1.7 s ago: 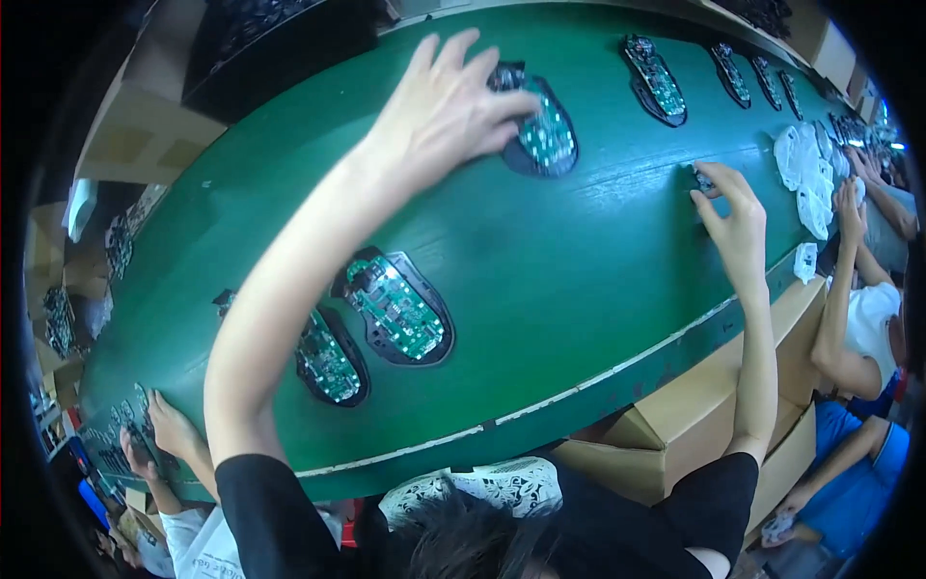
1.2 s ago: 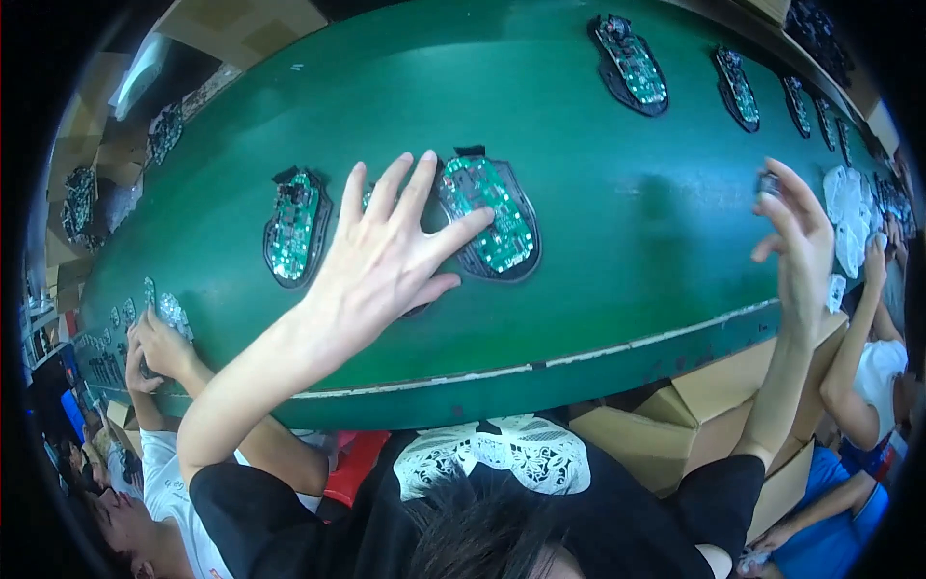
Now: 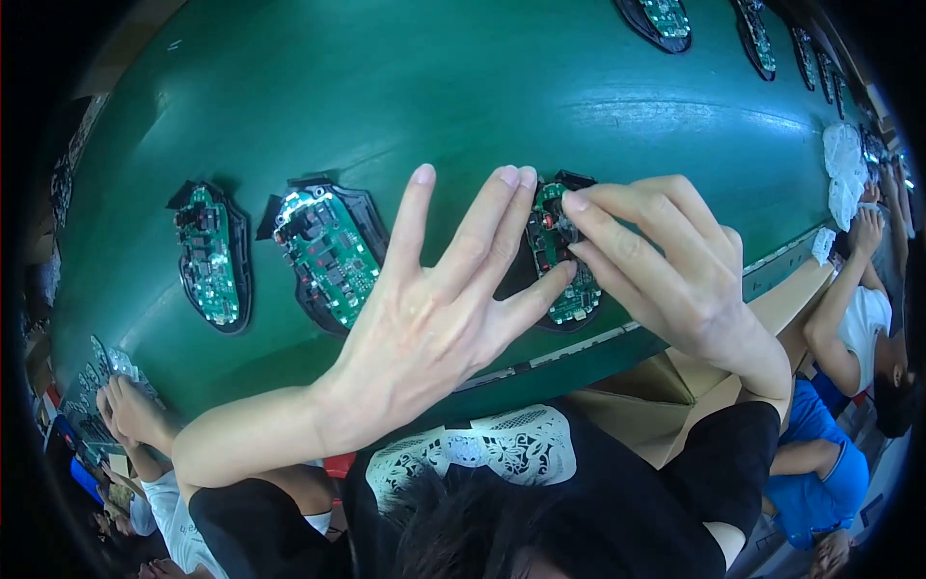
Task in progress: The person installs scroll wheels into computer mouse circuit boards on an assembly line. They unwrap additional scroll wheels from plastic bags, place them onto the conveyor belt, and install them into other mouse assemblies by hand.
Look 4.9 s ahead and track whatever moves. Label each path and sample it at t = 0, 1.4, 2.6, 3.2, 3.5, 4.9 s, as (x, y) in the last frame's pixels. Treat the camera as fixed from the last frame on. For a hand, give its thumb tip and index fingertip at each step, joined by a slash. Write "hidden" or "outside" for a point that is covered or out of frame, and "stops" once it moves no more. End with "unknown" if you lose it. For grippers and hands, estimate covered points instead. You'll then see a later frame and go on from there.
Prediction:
black mouse base with green circuit board: (561, 253) (546, 264) (549, 44) outside stops
black mouse base with green circuit board: (211, 256) (211, 256) (211, 256) (258, 238) (294, 202) (255, 225)
small black scroll wheel: (569, 220) (504, 243) hidden hidden hidden hidden
left hand: (482, 292)/(554, 263) (441, 303)/(536, 278) (491, 61)/(531, 30) (188, 271)/(177, 186) (203, 274)/(195, 200) (179, 311)/(154, 252)
right hand: (593, 246)/(571, 197) (639, 272)/(645, 255) (684, 211)/(696, 181) unknown

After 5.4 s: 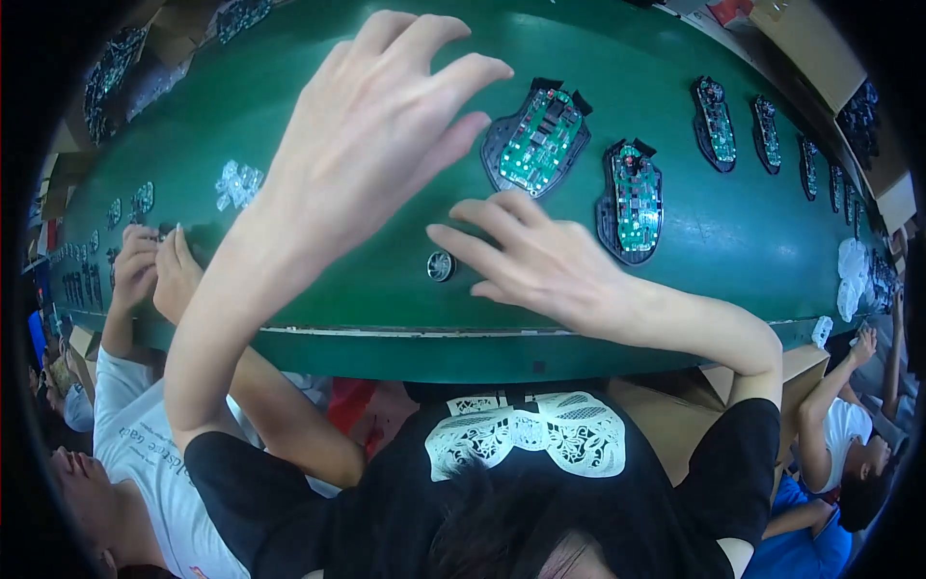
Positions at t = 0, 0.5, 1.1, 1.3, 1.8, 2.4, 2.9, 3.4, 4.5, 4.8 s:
black mouse base with green circuit board: (631, 201) (631, 201) (643, 220) (643, 218) (645, 213) (655, 205) (654, 212) (662, 209) (660, 67) (660, 67)
black mouse base with green circuit board: (537, 139) (557, 148) (507, 171) (507, 171) (507, 171) (507, 171) (507, 171) (507, 171) (555, 136) (535, 136)
small black scroll wheel: hidden (513, 221) (652, 197) (645, 196) (645, 197) (648, 197) (609, 224) (609, 224) hidden hidden
small black scroll wheel: (440, 265) (440, 265) hidden hidden hidden hidden hidden hidden (505, 268) (584, 211)
left hand: (448, 111)/(492, 66) (526, 124)/(577, 92) (569, 267)/(638, 222) (571, 270)/(641, 224) (570, 270)/(635, 226) (579, 268)/(639, 228) (551, 260)/(628, 243) (561, 257)/(637, 242) (522, 180)/(565, 132) (470, 186)/(528, 126)
right hand: (487, 276)/(453, 237) (532, 239)/(524, 203) (659, 204)/(659, 171) (655, 196)/(651, 169) (659, 215)/(653, 171) (667, 234)/(658, 186) (684, 262)/(685, 231) (655, 286)/(663, 266) (540, 308)/(504, 269) (596, 239)/(562, 198)

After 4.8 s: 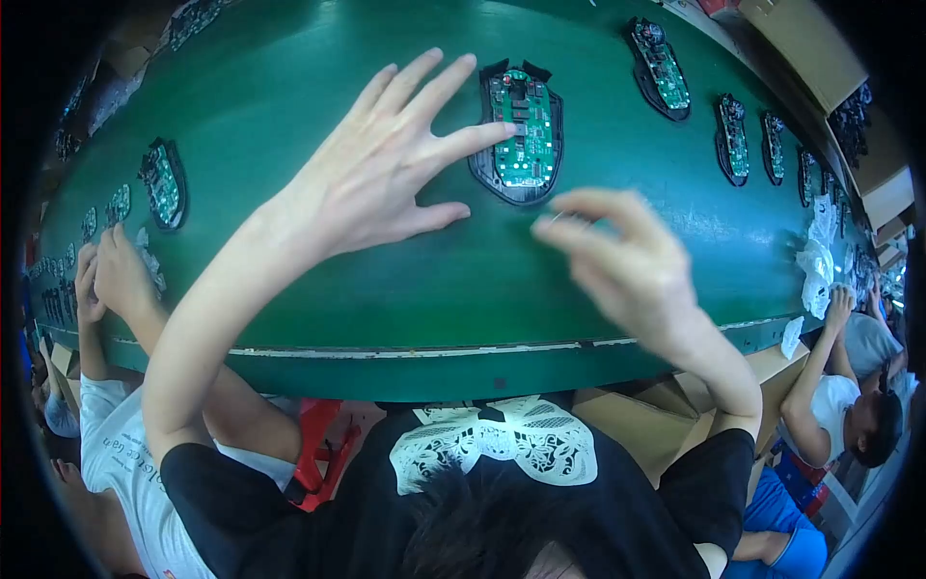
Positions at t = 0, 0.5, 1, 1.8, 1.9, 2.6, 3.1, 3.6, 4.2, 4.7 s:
black mouse base with green circuit board: (517, 133) (577, 230) (581, 235) (585, 231) (587, 231) (562, 256) (583, 245) (473, 41) (719, 159) (612, 71)
small black scroll wheel: (567, 220) (595, 179) (592, 192) (594, 194) (596, 196) (539, 233) (539, 233) hidden hidden hidden
left hand: (445, 189)/(509, 126) (496, 273)/(575, 234) (511, 283)/(578, 233) (516, 277)/(582, 229) (516, 277)/(582, 231) (475, 291)/(566, 257) (513, 288)/(582, 255) (467, 27)/(502, 14) (727, 191)/(756, 190) (736, 262)/(757, 276)
right hand: (579, 249)/(543, 210) (616, 196)/(579, 131) (609, 213)/(599, 165) (614, 244)/(596, 195) (629, 236)/(600, 177) (589, 292)/(606, 276) (599, 302)/(602, 277) (642, 328)/(650, 316) (660, 551)/(665, 553) (594, 553)/(601, 558)

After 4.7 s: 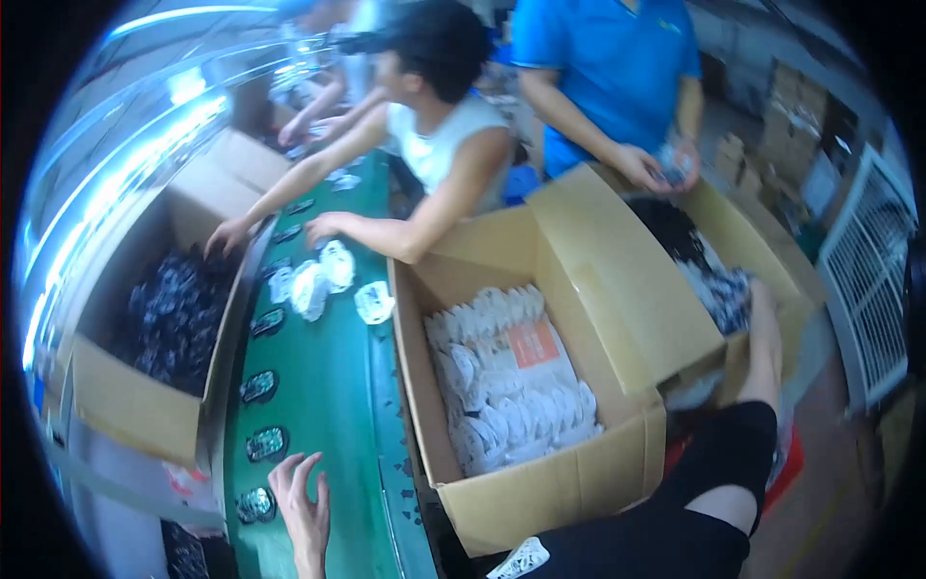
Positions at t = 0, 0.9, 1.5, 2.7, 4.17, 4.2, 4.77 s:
clear plastic bag: hidden hidden outside (282, 555) (307, 540) (304, 539) (273, 527)
black plastic mouse part: hidden hidden hidden (295, 577) (305, 539) (306, 538) (307, 524)
left hand: (313, 482)/(310, 461) outside outside (284, 574)/(242, 557) (282, 553)/(269, 533) (278, 551)/(264, 530) (250, 522)/(211, 495)
right hand: (732, 297)/(736, 278) outside outside (279, 547)/(273, 546) (296, 524)/(290, 524) (294, 522)/(288, 522) (257, 505)/(253, 500)

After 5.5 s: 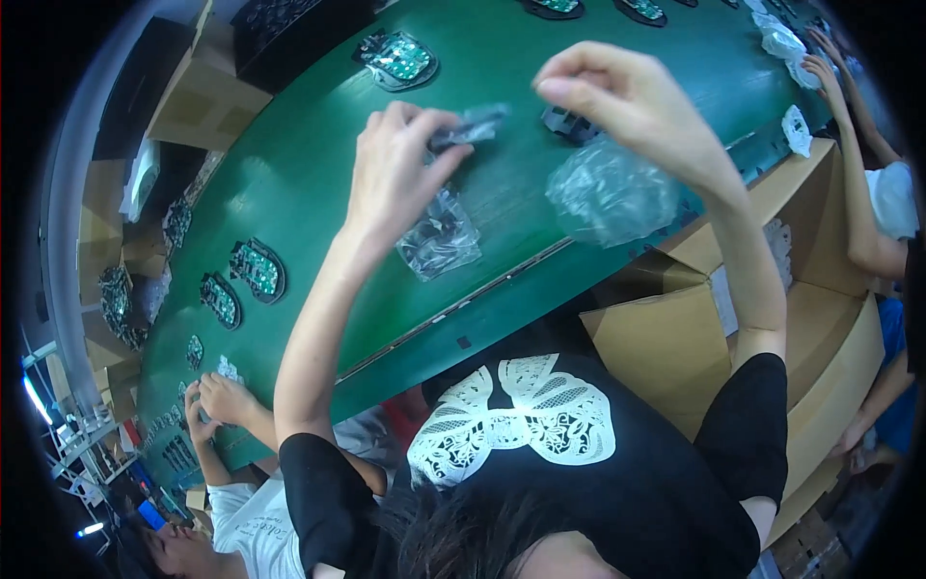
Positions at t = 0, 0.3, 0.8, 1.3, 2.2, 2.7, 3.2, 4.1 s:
clear plastic bag: (611, 195) (574, 181) (591, 198) (590, 172) (673, 44) outside (682, 82) (642, 191)
clear plastic bag: (466, 127) (548, 64) (577, 57) (536, 35) (551, 81) (580, 33) (643, 76) (584, 162)
clear plastic bag: (438, 239) (438, 239) (438, 239) (438, 239) (462, 188) (438, 164) (416, 75) (527, 101)
black plastic mouse part: (463, 130) (542, 73) (571, 71) (552, 58) hidden hidden (578, 49) (578, 49)
black plastic mouse part: (441, 232) (441, 232) (441, 232) (441, 232) (477, 202) (431, 159) (482, 160) hidden
left hand: (458, 156)/(445, 117) (531, 112)/(504, 38) (578, 124)/(516, 29) (478, 48)/(484, 5) (474, 241)/(474, 174) (410, 130)/(408, 121) (368, 38)/(404, 29) (459, 52)/(470, 41)
right hand: (545, 94)/(537, 85) (518, 87)/(521, 63) (550, 85)/(538, 82) (570, 107)/(559, 44) (637, 75)/(635, 65) (642, 46)/(648, 43) (739, 47)/(719, 52) outside

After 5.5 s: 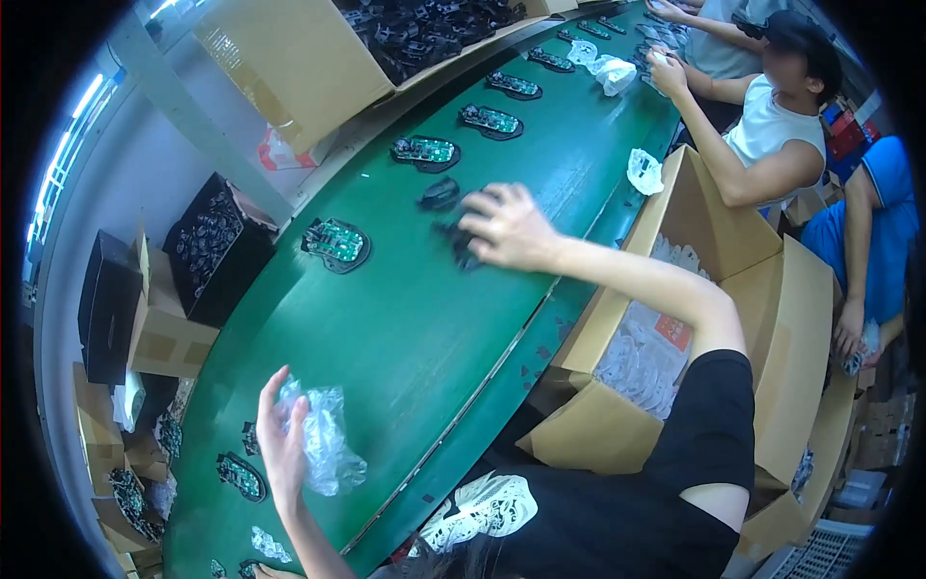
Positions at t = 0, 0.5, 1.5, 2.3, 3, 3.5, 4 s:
clear plastic bag: (324, 439) (335, 432) (352, 403) (447, 403) (680, 464) hidden hidden
black plastic mouse part: (463, 243) (594, 117) (594, 117) (594, 117) (594, 117) hidden hidden
cardboard box of bagged parts: hidden hidden hidden hidden (789, 418) (786, 420) (792, 388)
left hand: (300, 399)/(282, 368) (312, 391)/(294, 360) (331, 390)/(297, 355) (446, 379)/(420, 339) (699, 479)/(712, 457) (778, 461)/(775, 446) (814, 453)/(810, 439)
right hand: (473, 245)/(465, 224) (479, 162)/(468, 136) (448, 357)/(423, 329) (435, 361)/(395, 392) (675, 453)/(671, 446) (704, 444)/(701, 433) (771, 482)/(778, 470)

